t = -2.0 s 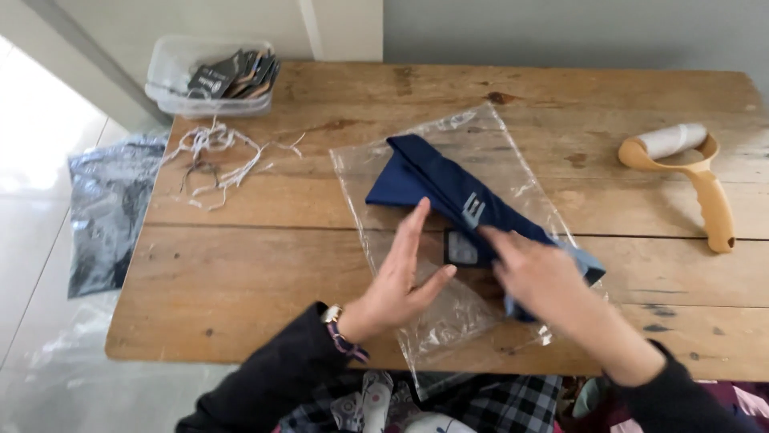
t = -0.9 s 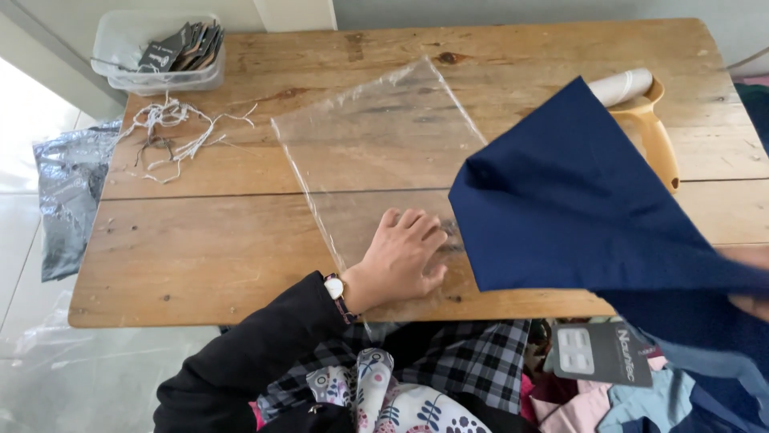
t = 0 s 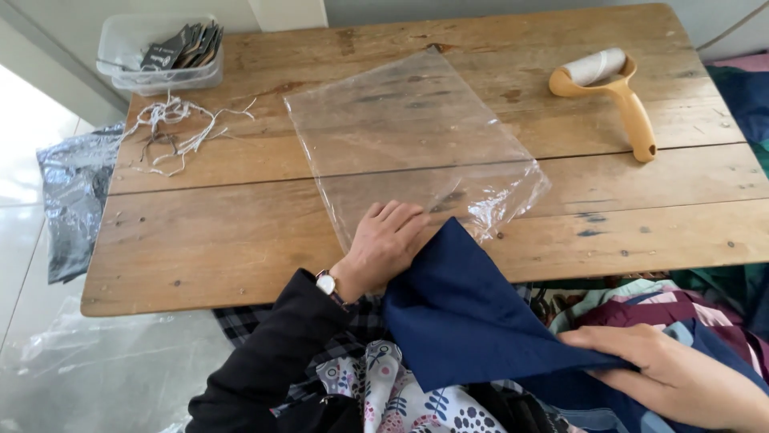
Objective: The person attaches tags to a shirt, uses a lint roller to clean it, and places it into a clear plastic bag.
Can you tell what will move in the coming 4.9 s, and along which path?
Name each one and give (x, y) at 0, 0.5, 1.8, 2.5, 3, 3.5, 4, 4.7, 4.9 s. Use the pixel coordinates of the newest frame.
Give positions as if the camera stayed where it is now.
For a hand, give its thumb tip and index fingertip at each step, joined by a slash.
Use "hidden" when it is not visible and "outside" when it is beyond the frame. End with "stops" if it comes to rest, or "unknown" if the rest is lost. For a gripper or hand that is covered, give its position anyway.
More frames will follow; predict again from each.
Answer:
folded navy shirt with hang tags: (523, 343) (525, 334) (465, 178) (468, 172) (476, 176) (437, 174) (437, 205) (433, 209) (433, 212)
clear plastic bag: (408, 168) (424, 186) (433, 176) (457, 158) (462, 159) (436, 169) (426, 185) (413, 171) (412, 171)
left hand: (424, 226)/(427, 220) (402, 253)/(446, 239) (520, 266)/(565, 234) (572, 226)/(603, 217) (575, 234)/(606, 220) (537, 243)/(559, 231) (479, 297)/(508, 280) (466, 290)/(494, 269) (468, 290)/(493, 268)
right hand: (597, 370)/(558, 337) (594, 352)/(563, 323) (521, 199)/(489, 159) (444, 187)/(428, 135) (470, 155)/(463, 132) (467, 199)/(422, 190) (442, 277)/(431, 222) (447, 269)/(435, 240) (458, 275)/(459, 220)

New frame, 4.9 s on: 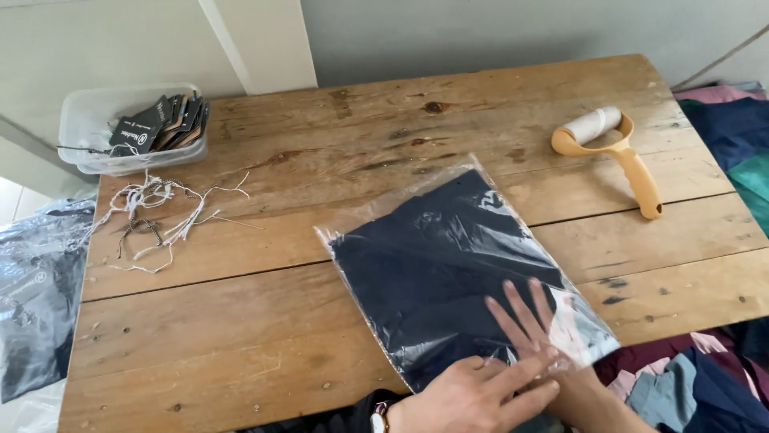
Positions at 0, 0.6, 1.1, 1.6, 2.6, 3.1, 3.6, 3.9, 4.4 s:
folded navy shirt with hang tags: (454, 289) (445, 278) (437, 291) (445, 275) (421, 234) (419, 225) (420, 226) stops
clear plastic bag: (460, 289) (449, 282) (444, 295) (452, 281) (432, 241) (434, 236) (438, 240) (439, 243) (432, 244)
left hand: (535, 418)/(555, 385) outside/(553, 408) (402, 290)/(406, 254) (390, 267)/(374, 217) (431, 256)/(416, 212) (467, 331)/(460, 311) (466, 316)/(455, 315) (477, 288)/(481, 256) (490, 359)/(502, 283)
right hand: (488, 355)/(485, 300) (454, 330)/(451, 274) (466, 360)/(463, 294) (476, 332)/(474, 264) (512, 335)/(514, 276) (516, 319)/(526, 296) (462, 333)/(494, 319) (472, 322)/(496, 301) (553, 292)/(559, 269)

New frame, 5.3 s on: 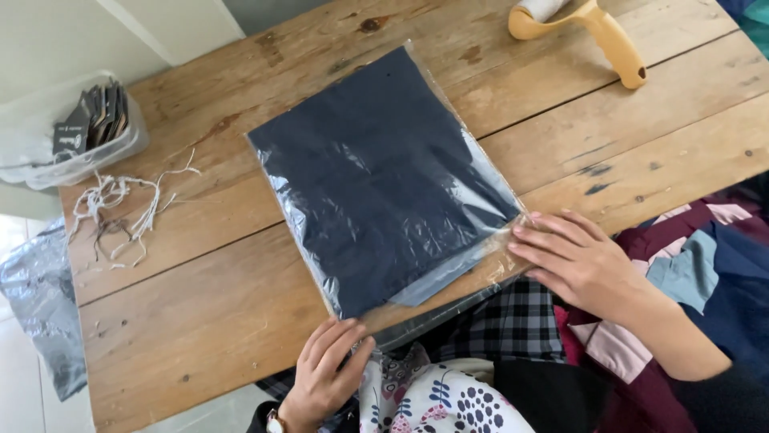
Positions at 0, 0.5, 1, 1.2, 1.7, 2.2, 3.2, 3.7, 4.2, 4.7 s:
folded navy shirt with hang tags: (384, 190) (384, 190) (384, 190) (384, 190) (384, 190) (382, 191) (377, 185) (373, 179) (444, 141) (426, 207)
clear plastic bag: (387, 195) (385, 192) (383, 180) (380, 182) (379, 192) (386, 194) (368, 198) (365, 196) (437, 155) (417, 199)
left hand: (365, 364)/(373, 341) (363, 338)/(360, 331) (340, 307)/(340, 320) (339, 309)/(339, 328) (409, 359)/(403, 322) (455, 325)/(441, 269) (354, 334)/(349, 304) (318, 294)/(319, 292) (57, 68)/(108, 77) (278, 132)/(273, 137)
right hand: (528, 270)/(511, 242) (534, 268)/(523, 239) (522, 227)/(523, 223) (515, 227)/(525, 226) (507, 224)/(523, 227) (436, 321)/(428, 262) (485, 264)/(475, 245) (491, 258)/(478, 236) outside (412, 80)/(410, 41)

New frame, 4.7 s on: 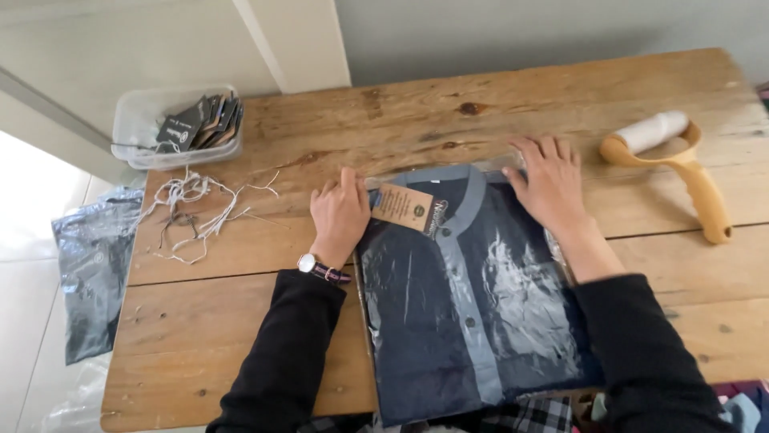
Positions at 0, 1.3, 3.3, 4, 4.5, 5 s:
folded navy shirt with hang tags: (471, 289) (453, 289) (488, 299) (331, 381) outside outside
clear plastic bag: (472, 286) (455, 290) (482, 312) outside outside outside
left hand: (361, 185)/(353, 188) (346, 187)/(336, 209) (383, 229)/(378, 230) outside outside outside
right hand: (498, 175)/(507, 142) (510, 356)/(508, 298) unknown

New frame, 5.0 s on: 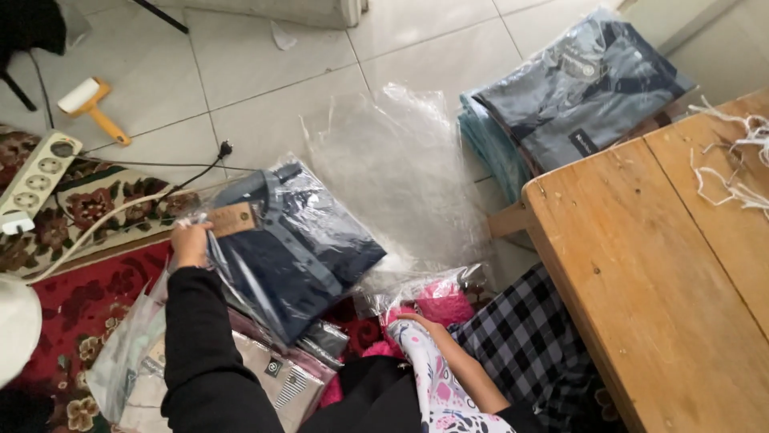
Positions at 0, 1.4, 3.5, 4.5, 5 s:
left hand: (213, 222)/(202, 221) outside unknown
right hand: (410, 337)/(397, 316) outside unknown

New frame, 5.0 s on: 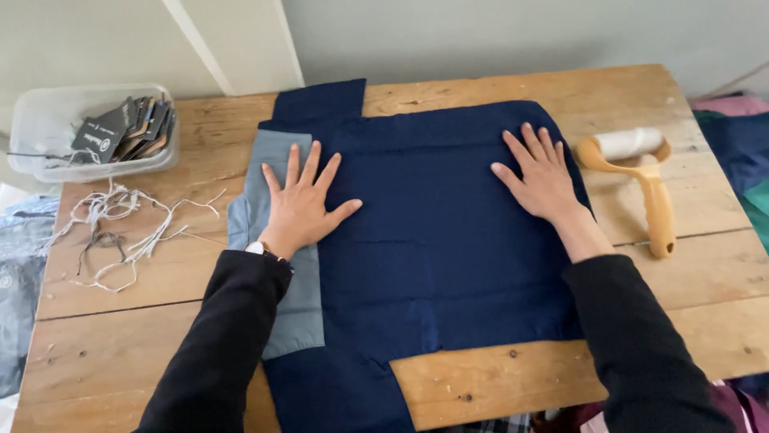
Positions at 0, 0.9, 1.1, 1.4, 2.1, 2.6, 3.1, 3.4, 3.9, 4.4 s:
lint roller with orange handle: (639, 174) (578, 164) (565, 162) (401, 309) (322, 213) (393, 136) (491, 155) (494, 172) (428, 275) (611, 307)
left hand: (360, 203)/(337, 155) outside outside outside (207, 285)/(97, 247) (317, 256)/(286, 204) (321, 252)/(303, 203) (317, 252)/(307, 206) (430, 349)/(380, 252) (376, 381)/(347, 270)

